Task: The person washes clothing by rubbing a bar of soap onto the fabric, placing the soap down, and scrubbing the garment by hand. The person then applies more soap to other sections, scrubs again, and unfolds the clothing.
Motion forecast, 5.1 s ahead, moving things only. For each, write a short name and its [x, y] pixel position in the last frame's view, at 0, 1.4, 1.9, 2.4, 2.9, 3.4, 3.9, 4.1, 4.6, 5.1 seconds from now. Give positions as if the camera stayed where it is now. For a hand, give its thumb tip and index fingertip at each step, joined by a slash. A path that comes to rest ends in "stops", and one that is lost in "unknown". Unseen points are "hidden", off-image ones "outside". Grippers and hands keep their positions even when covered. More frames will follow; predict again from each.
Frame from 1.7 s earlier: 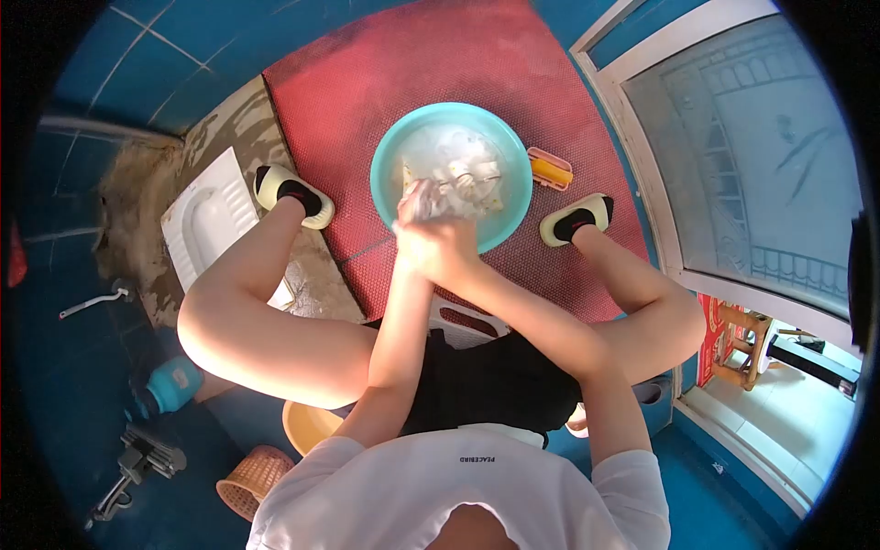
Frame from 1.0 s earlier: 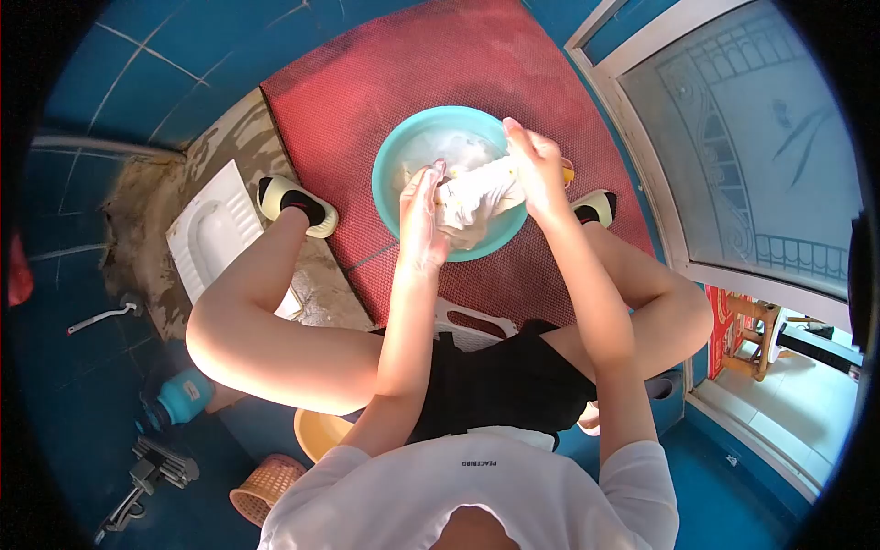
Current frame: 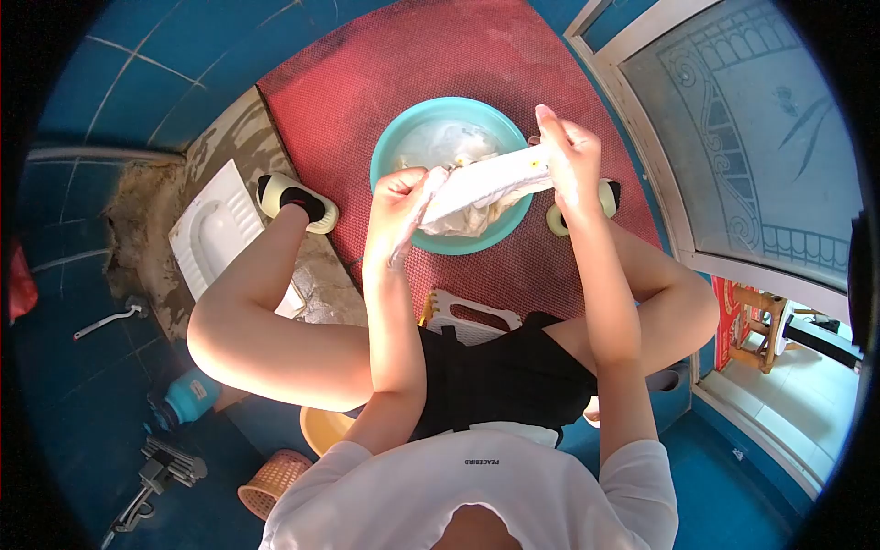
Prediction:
white patterned garment: [478, 190] [473, 195] [472, 171] [445, 180] [441, 202] [433, 175] [442, 207] [442, 205] [473, 183] [425, 201]
left hand: [439, 176]/[443, 190] [419, 157]/[422, 184] [448, 164]/[471, 184] [418, 173]/[449, 185] [388, 169]/[415, 179] [405, 171]/[431, 158] [406, 163]/[414, 189] [408, 159]/[413, 194] [397, 167]/[418, 159] [375, 163]/[384, 185]
right hand: [541, 112]/[536, 140] [520, 144]/[513, 166] [448, 159]/[429, 156] [444, 141]/[443, 117] [460, 183]/[451, 158] [433, 156]/[420, 211] [471, 155]/[443, 184] [491, 163]/[465, 176] [410, 260]/[408, 178] [460, 246]/[468, 179]

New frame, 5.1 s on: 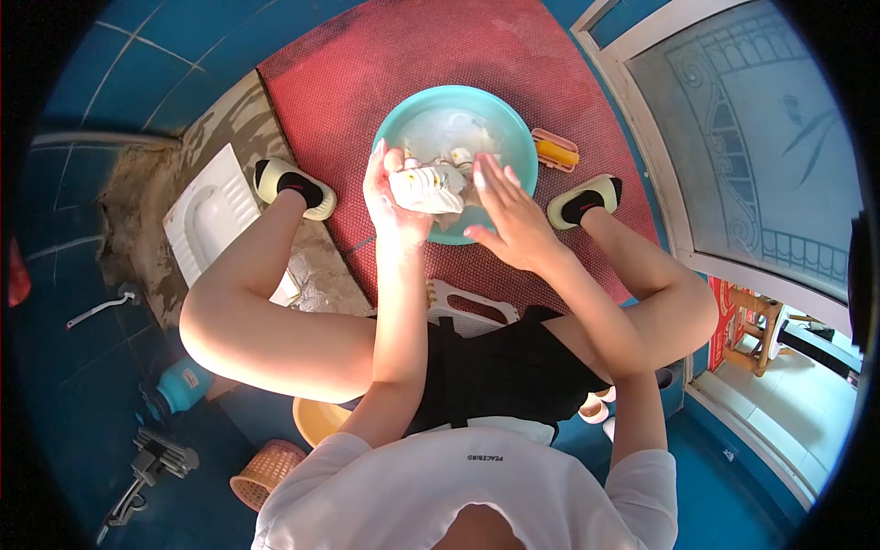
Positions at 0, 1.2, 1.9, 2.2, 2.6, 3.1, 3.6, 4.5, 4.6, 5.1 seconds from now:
white patterned garment: [429, 188] [428, 192] [424, 196] [439, 197] [478, 181] [482, 180] [467, 174] [456, 173] [460, 171] [467, 169]
left hand: [379, 148]/[388, 170] [388, 144]/[397, 176] [386, 144]/[393, 165] [401, 138]/[412, 172] [414, 135]/[423, 183] [409, 133]/[419, 166] [402, 154]/[428, 173] [412, 157]/[438, 148] [400, 161]/[425, 153] [425, 156]/[449, 161]
right hand: [463, 235]/[474, 168] [457, 177]/[447, 184] [432, 235]/[445, 179] [448, 203]/[458, 178] [522, 120]/[502, 127] [548, 130]/[525, 138] [417, 187]/[424, 185] [419, 197]/[425, 195] [420, 193]/[426, 196] [425, 199]/[427, 198]

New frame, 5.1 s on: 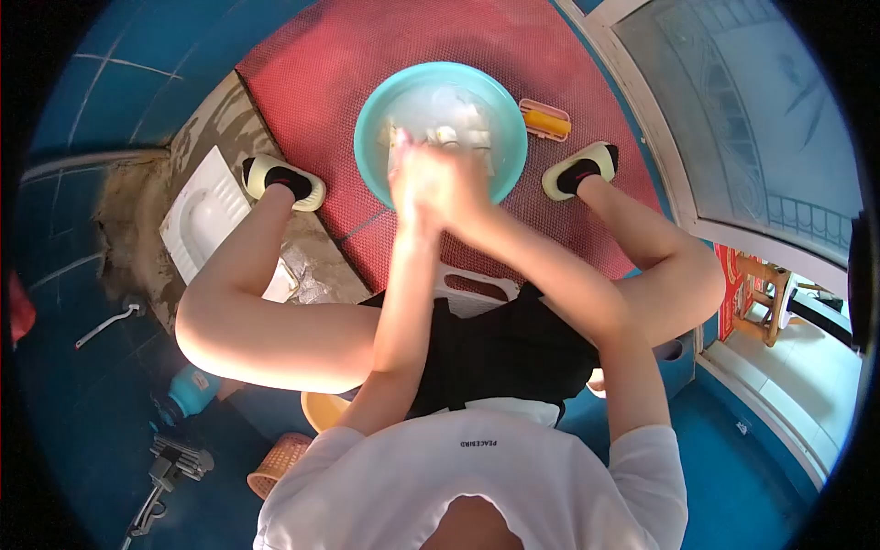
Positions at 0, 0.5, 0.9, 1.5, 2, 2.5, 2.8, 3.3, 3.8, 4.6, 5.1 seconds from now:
white patterned garment: [445, 144] [439, 149] [446, 145] [448, 144] [448, 143] [449, 141] [447, 165] [453, 154] [444, 157] [445, 176] [463, 161]
left hand: [400, 136]/[425, 138] [409, 138]/[425, 129] [416, 141]/[435, 139] [404, 155]/[421, 137] [404, 137]/[423, 126] [408, 138]/[424, 127] [408, 137]/[419, 127] [387, 122]/[402, 117] [357, 121]/[376, 113] [373, 122]/[430, 177] [400, 122]/[420, 177]
right hand: [405, 179]/[407, 177] [402, 227]/[405, 217] [419, 167]/[428, 166] [406, 179]/[410, 169] [417, 157]/[419, 163] [399, 159]/[405, 164] [398, 172]/[403, 166] [491, 80]/[482, 88] [503, 77]/[492, 90] [443, 151]/[468, 165] [513, 100]/[515, 118]

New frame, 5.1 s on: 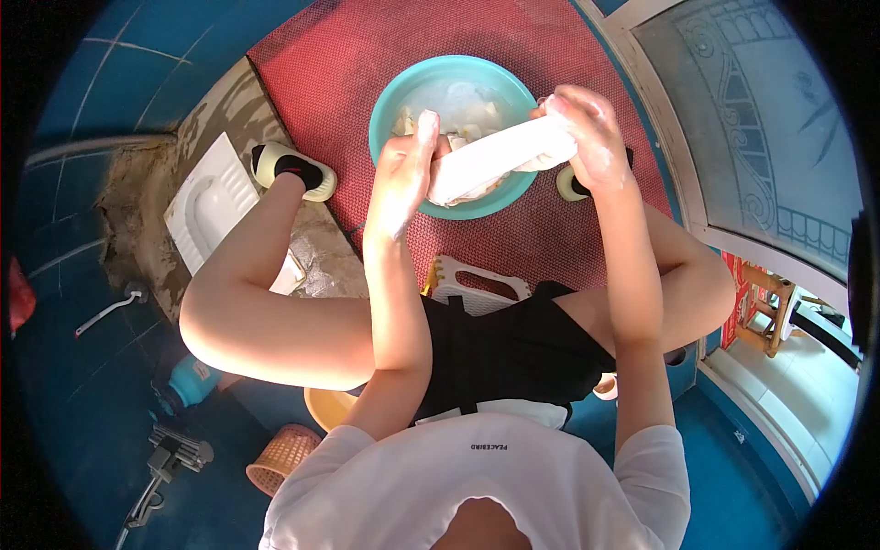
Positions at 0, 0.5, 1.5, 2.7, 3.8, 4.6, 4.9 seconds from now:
white patterned garment: [492, 159] [497, 151] [462, 152] [460, 175] [431, 170] [464, 148] [444, 173]
left hand: [428, 115]/[446, 173] [423, 119]/[440, 161] [413, 123]/[443, 133] [414, 128]/[449, 132] [381, 122]/[413, 123] [389, 130]/[419, 105] [396, 126]/[438, 144]
right hand: [548, 101]/[547, 119] [567, 86]/[563, 102] [410, 164]/[412, 156] [423, 150]/[431, 146] [445, 127]/[479, 147] [392, 217]/[409, 113] [451, 139]/[435, 108]

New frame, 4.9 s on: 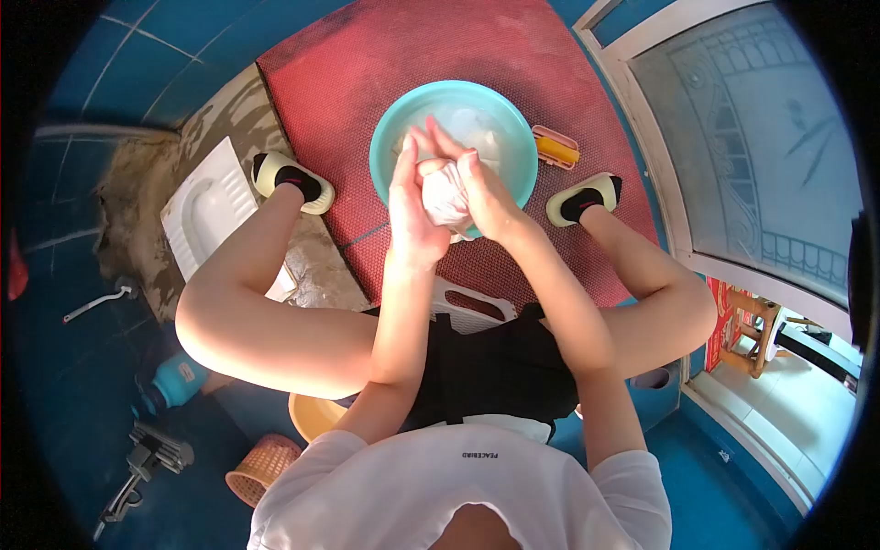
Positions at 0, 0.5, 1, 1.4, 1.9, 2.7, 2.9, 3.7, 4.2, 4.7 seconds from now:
white patterned garment: [444, 194] [437, 181] [461, 199] [438, 203] [429, 197] [459, 189] [457, 189] [473, 193] [464, 189] [463, 194]
left hand: [402, 147]/[440, 166] [397, 138]/[434, 167] [433, 143]/[469, 160] [392, 166]/[422, 171] [376, 166]/[396, 170] [382, 148]/[383, 165] [382, 149]/[383, 164] [408, 191]/[393, 176] [364, 184]/[372, 180] [403, 154]/[422, 165]
right hand: [453, 162]/[439, 132] [469, 131]/[429, 206] [506, 120]/[458, 114] [461, 194]/[447, 171] [479, 187]/[463, 151] [541, 149]/[525, 154] [537, 152]/[523, 160] [542, 158]/[532, 162] [543, 158]/[528, 162] [505, 167]/[507, 184]

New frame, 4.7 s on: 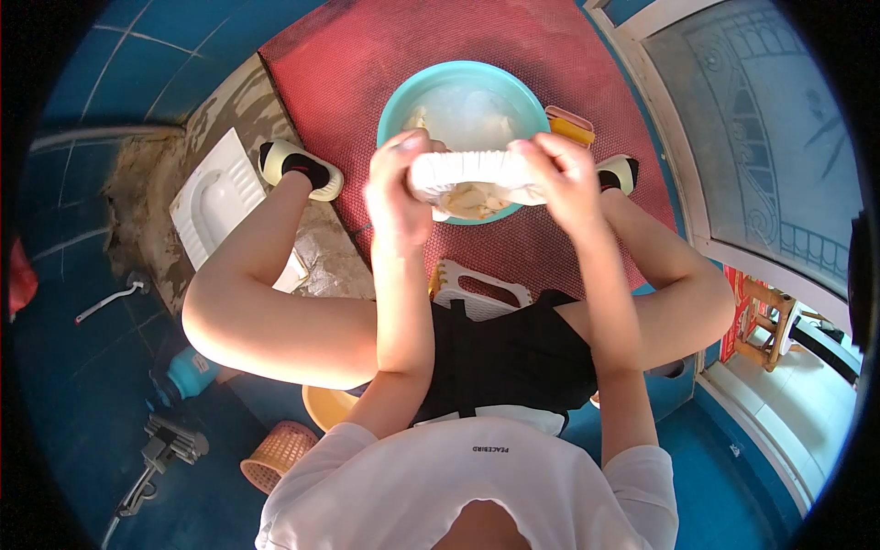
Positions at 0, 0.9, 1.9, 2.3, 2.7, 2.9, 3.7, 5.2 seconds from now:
white patterned garment: [472, 179] [465, 149] [482, 171] [465, 156] [490, 136] [494, 138] [487, 127] [473, 124]
orange-yellow soap bar: [572, 132] [572, 132] [572, 132] [572, 132] [570, 122] [572, 120] [548, 66] [526, 118]
left hand: [405, 137]/[426, 148] [438, 132]/[456, 126] [433, 124]/[442, 130] [430, 127]/[433, 138] [476, 137]/[477, 122] [489, 146]/[483, 125] [384, 134]/[469, 89] [384, 138]/[482, 96]
right hand: [515, 149]/[518, 167] [433, 132]/[440, 147] [518, 110]/[520, 137] [576, 139]/[582, 128] [573, 132]/[570, 127] [574, 130]/[574, 127] [532, 107]/[518, 36] [493, 131]/[532, 93]

